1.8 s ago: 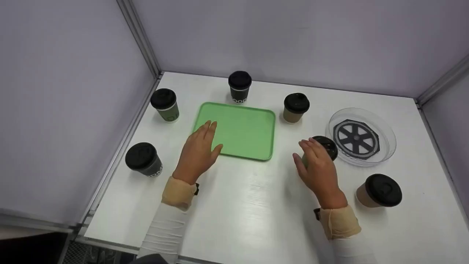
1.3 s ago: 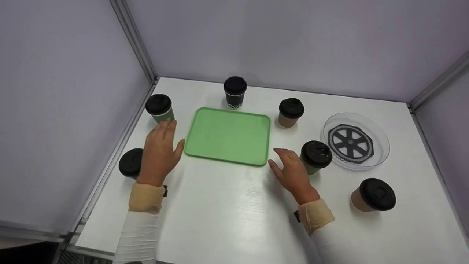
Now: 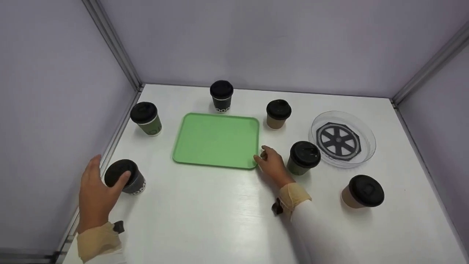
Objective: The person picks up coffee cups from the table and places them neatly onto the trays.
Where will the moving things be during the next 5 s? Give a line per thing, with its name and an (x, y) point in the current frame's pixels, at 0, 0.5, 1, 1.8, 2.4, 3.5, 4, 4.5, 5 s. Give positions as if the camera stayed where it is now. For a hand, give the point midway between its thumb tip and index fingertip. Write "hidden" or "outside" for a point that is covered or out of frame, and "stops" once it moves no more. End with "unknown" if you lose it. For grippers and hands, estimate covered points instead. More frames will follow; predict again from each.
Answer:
black coffee cup with white lettering and black lid: (125, 177) (126, 177) (130, 174) (148, 153) (169, 139) (201, 133) (219, 135) (234, 138) (243, 142)
left hand: (117, 163) (125, 171) (129, 167) (150, 149) (171, 134) (203, 129) (222, 131) (237, 133) (245, 138)

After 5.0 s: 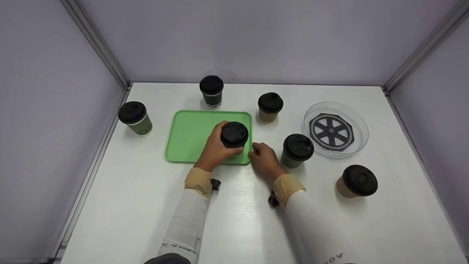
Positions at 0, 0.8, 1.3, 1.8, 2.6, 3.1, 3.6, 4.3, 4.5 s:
left hand: (237, 133) (238, 135) (238, 135) (237, 135) (227, 135) (218, 134) (204, 127) (179, 121) (169, 119)

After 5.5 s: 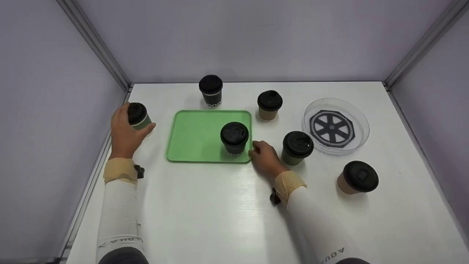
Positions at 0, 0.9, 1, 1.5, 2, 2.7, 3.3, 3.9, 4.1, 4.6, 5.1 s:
left hand: (144, 113) (134, 113) (133, 113) (136, 114) (135, 114) (136, 118) (139, 119) (139, 116) stops

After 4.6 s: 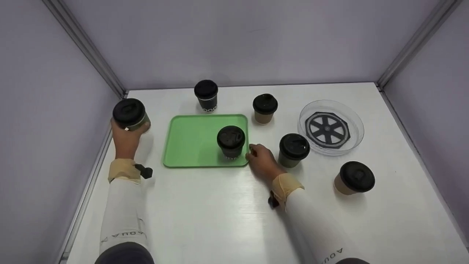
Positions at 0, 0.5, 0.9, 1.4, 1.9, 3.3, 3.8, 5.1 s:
green coffee cup with black lid: (132, 116) (130, 119) (129, 121) (131, 128) (140, 131) (167, 135) (173, 138) (180, 142)
left hand: (137, 116) (136, 120) (137, 122) (138, 129) (148, 132) (172, 137) (177, 139) (183, 143)

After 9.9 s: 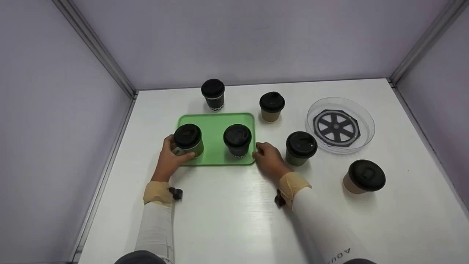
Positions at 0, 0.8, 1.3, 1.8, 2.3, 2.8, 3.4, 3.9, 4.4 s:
left hand: (186, 142) (177, 140) (172, 131) (170, 120) (171, 112) (178, 103) (192, 94) (203, 83) (219, 78)

